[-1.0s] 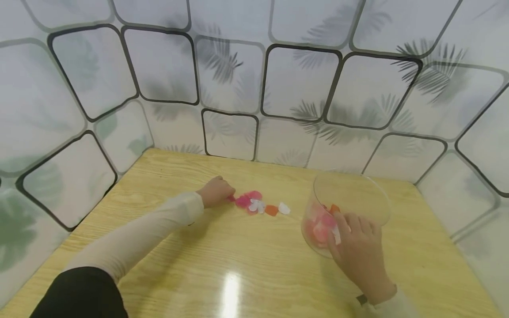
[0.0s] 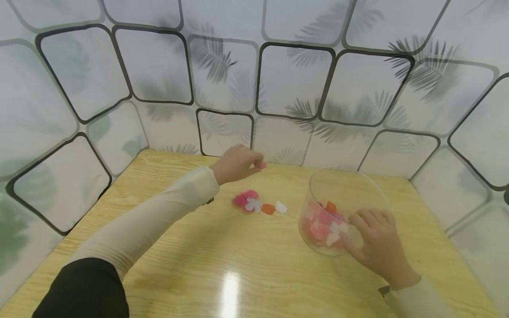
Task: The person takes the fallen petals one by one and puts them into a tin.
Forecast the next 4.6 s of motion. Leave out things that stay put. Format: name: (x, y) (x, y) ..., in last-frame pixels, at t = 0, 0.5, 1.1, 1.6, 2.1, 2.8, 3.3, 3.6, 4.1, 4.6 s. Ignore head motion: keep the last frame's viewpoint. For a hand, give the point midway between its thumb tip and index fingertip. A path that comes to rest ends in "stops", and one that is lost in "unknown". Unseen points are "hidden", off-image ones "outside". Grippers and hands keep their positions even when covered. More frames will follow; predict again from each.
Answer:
small pink petal: (260, 164) (335, 182) hidden hidden hidden hidden hidden hidden hidden hidden
white petal: (281, 208) (281, 208) (281, 208) (281, 208) (281, 208) (284, 207) (285, 202) (289, 181) (334, 169) (350, 183)
left hand: (259, 170) (332, 186) (341, 194) (340, 176) (292, 184) (284, 206) (287, 199) (289, 179) (333, 170) (353, 183)

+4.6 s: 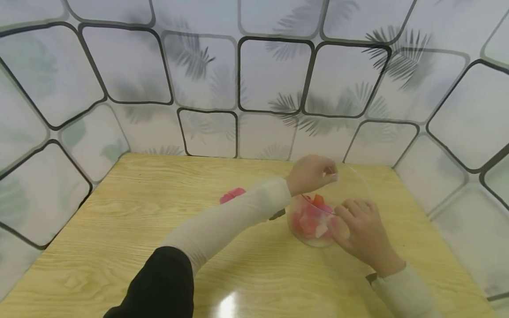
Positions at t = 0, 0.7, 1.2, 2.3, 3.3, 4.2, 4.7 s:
white petal: (333, 177) (309, 216) stops
dark pink petal: (228, 196) (228, 196) (228, 196) (227, 196) (321, 176) hidden hidden
left hand: (336, 176) (327, 167) (234, 193) (223, 195) (319, 175) (326, 187) (330, 176)

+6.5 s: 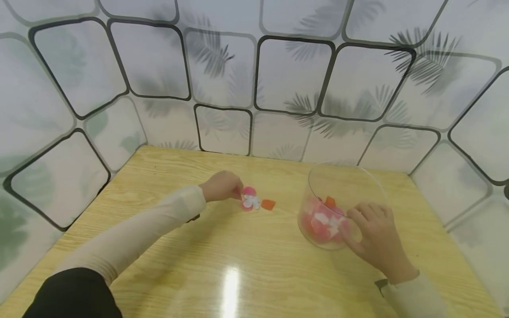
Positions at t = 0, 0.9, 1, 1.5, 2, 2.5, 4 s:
magenta petal: (240, 193) (331, 195) (329, 197) hidden hidden hidden hidden
bright pink petal: (250, 191) hidden hidden hidden hidden (250, 190) (308, 161)
left hand: (241, 197) (330, 198) (329, 199) (334, 189) (280, 178) (253, 193) (302, 164)

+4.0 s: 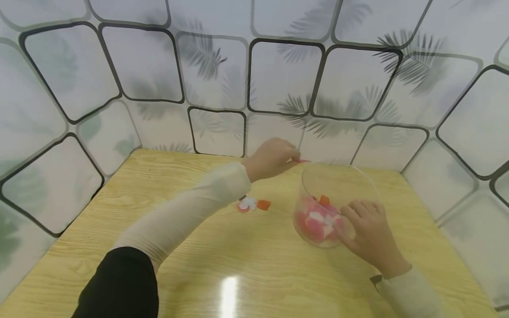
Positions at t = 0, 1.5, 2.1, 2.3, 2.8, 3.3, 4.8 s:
orange petal: (263, 205) (263, 205) (265, 203) (266, 203) (280, 169) (341, 179) (313, 200)
left hand: (296, 164) (275, 191) (265, 204) (265, 203) (279, 172) (340, 180) (333, 168)

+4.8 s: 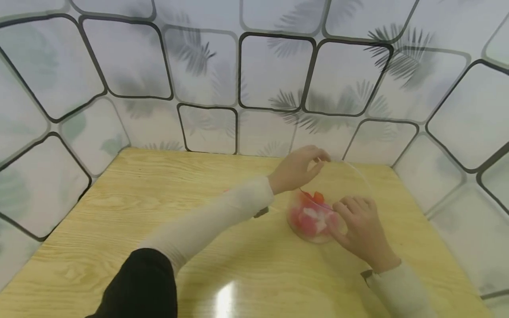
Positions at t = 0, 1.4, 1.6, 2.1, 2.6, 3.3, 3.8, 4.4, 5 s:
light pink petal: hidden (234, 179) (250, 167) (319, 168) hidden hidden hidden hidden hidden
left hand: (325, 165) (235, 181) (253, 170) (319, 170) (319, 170) (294, 163) (243, 198) stops

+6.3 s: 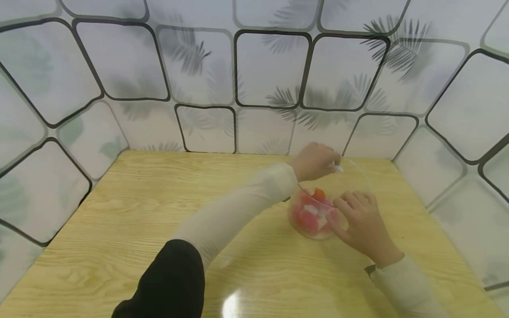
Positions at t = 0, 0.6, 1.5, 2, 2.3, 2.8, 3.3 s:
pale lavender flower petal: (337, 168) (313, 196) stops
coral pink petal: hidden hidden (238, 199) (253, 183) (287, 157) (324, 164) (324, 171)
left hand: (337, 168) (329, 161) (237, 200) (253, 184) (289, 161) (324, 166) (324, 172)

